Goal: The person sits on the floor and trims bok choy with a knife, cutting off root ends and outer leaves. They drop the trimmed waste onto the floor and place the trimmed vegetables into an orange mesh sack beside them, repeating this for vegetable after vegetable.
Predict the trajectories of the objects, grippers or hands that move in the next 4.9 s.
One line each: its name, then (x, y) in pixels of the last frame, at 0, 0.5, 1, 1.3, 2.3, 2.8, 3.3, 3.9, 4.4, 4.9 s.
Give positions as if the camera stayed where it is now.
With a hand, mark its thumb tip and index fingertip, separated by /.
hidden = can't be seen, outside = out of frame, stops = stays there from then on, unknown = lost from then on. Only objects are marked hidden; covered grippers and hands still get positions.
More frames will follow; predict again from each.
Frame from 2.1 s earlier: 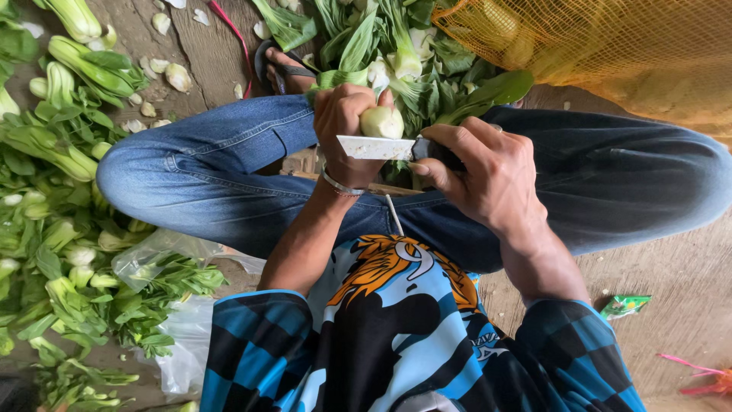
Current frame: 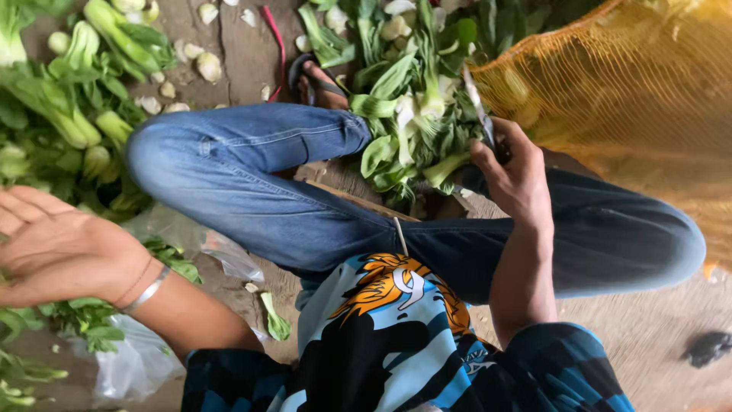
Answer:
black-handled knife: (484, 118) (692, 206) (703, 232) (688, 220) (475, 132) (479, 135) (437, 178) (428, 200) (481, 143) (468, 171)
large bok choy head: hidden hidden (473, 45) (464, 43) (421, 107) (422, 139) (406, 144) (404, 161) (409, 207) (404, 152)
left hand: outside (451, 60)/(456, 54) (503, 83)/(511, 74) (501, 80)/(505, 70) (443, 141)/(398, 75) (428, 182)/(420, 105) (410, 204)/(408, 115) (416, 209)/(402, 137) (413, 247)/(420, 180) (419, 180)/(404, 129)
right hand: (475, 144)/(487, 125) (688, 216)/(674, 186) (669, 242)/(653, 213) (664, 230)/(650, 203) (426, 169)/(479, 106) (471, 148)/(478, 126) (449, 183)/(467, 159) (432, 212)/(455, 178) (479, 161)/(505, 145) (474, 181)/(470, 163)

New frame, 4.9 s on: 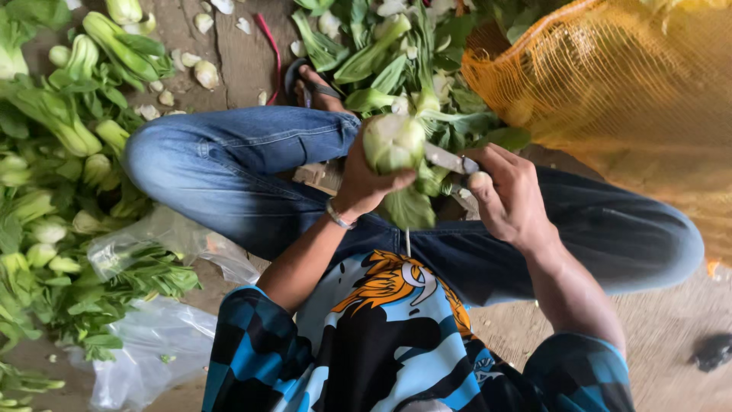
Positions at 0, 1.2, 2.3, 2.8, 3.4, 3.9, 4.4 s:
black-handled knife: (460, 165) (491, 120) (682, 347) (697, 280) (509, 124) (493, 147) (491, 157)
bok choy head: hidden hidden hidden (457, 27) (442, 126) (454, 152) (454, 153)
right hand: (465, 174)/(462, 158) (514, 113)/(478, 126) outside/(720, 351) outside/(691, 271) (467, 165)/(479, 121) (454, 189)/(460, 146) (458, 184)/(469, 148)

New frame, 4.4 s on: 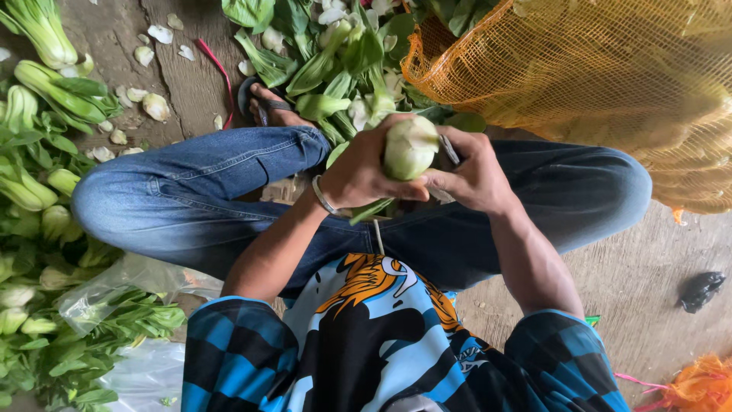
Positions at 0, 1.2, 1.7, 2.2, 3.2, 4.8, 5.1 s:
black-handled knife: (447, 147) (403, 189) (405, 197) (438, 171) (509, 106) (670, 263) (638, 199)
bok choy head: (409, 149) (378, 162) (383, 181) (381, 186) (238, 72) hidden hidden
left hand: (423, 198)/(415, 115) (405, 162)/(372, 135) (406, 175)/(378, 153) (405, 195)/(379, 152) (204, 74)/(204, 61) unknown
right hand: (420, 177)/(425, 141) (412, 207)/(434, 179) (418, 211)/(440, 184) (436, 188)/(460, 164) (535, 118)/(501, 125) (699, 285)/(662, 239) (660, 216)/(612, 198)

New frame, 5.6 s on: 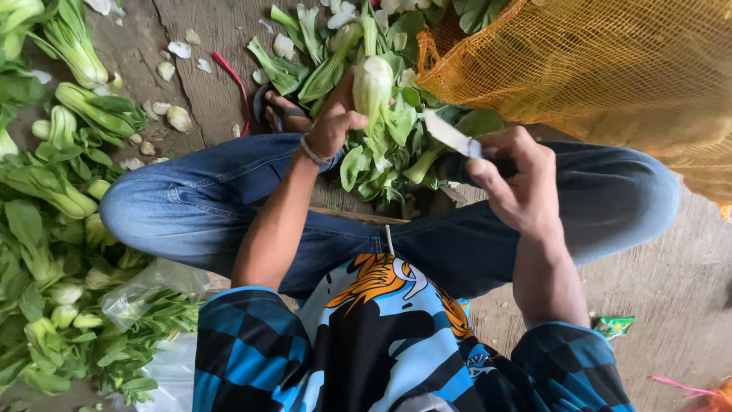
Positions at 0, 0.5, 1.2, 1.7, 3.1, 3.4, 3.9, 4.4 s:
black-handled knife: (467, 145) (436, 167) (424, 175) (415, 189) (470, 131) (468, 132) (448, 142) (415, 180)
bok choy head: (373, 97) (398, 142) (401, 156) (390, 170) (404, 143) (424, 145) (392, 145) (395, 158)
left hand: (368, 122)/(374, 65) (408, 176)/(413, 124) (407, 188)/(415, 139) (400, 195)/(409, 154) (419, 176)/(399, 105) (420, 179)/(412, 112) (373, 136)/(406, 116) (381, 169)/(399, 141)
right hand: (476, 161)/(488, 149) (441, 186)/(460, 158) (433, 192)/(450, 161) (427, 203)/(444, 168) (427, 166)/(443, 127) (423, 163)/(445, 127) (429, 175)/(448, 138) (409, 195)/(424, 158)

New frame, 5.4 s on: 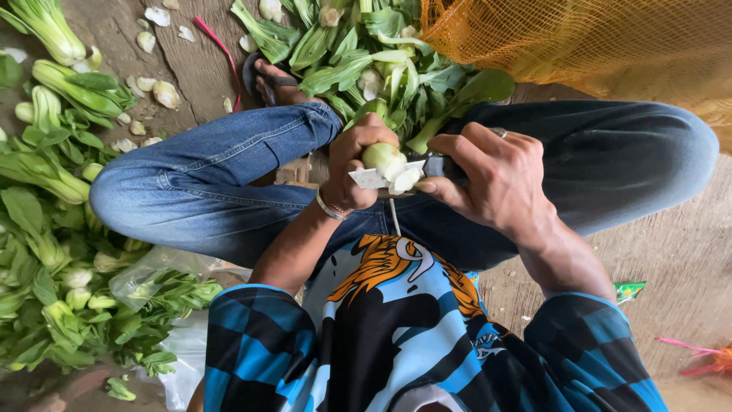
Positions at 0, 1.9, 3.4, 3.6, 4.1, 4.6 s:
black-handled knife: (416, 169) (704, 79) outside outside outside outside
orange mesh sack: (595, 48) (595, 48) (717, 32) (697, 48) (684, 43) (626, 31)
left hand: (357, 161)/(393, 141) (10, 220)/(28, 173) outside (524, 16)/(539, 0) (510, 37)/(502, 33) outside
right hand: (411, 189)/(430, 145) (628, 97)/(662, 67) (712, 243)/(709, 216) (712, 243)/(717, 213) (710, 242)/(707, 214) (715, 231)/(714, 203)

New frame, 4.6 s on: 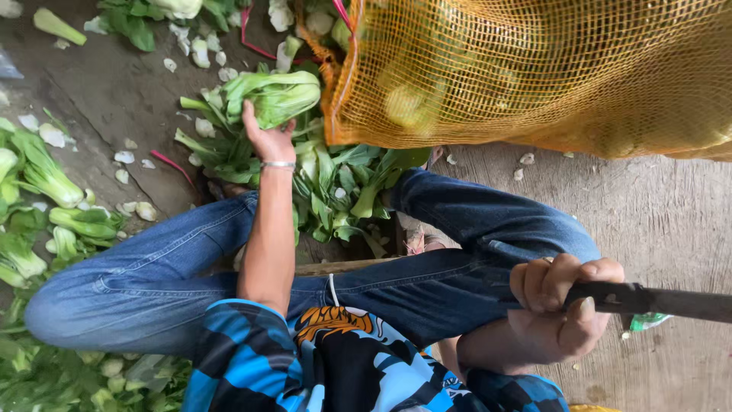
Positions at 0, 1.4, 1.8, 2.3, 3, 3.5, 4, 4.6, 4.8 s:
black-handled knife: (640, 300) (311, 242) (285, 267) (288, 268) (309, 249) (298, 247) (333, 230) (334, 194) (336, 173)
bok choy head: (274, 97) (272, 182) (258, 238) (265, 248) (262, 284) (282, 259) (287, 252) (318, 206) (306, 175)
left hand: (239, 95)/(258, 82) (297, 201)/(261, 163) (281, 261)/(248, 224) (290, 273)/(255, 233) (284, 300)/(256, 263) (307, 276)/(265, 263) (285, 278)/(296, 224) (321, 223)/(313, 176) (301, 181)/(324, 163)
right hand: (591, 307)/(589, 274) (317, 257)/(327, 230) (296, 280)/(302, 254) (300, 282)/(306, 254) (312, 264)/(326, 235) (286, 296)/(290, 245) (302, 260)/(331, 236) (332, 223)/(342, 198) (343, 205)/(343, 171)

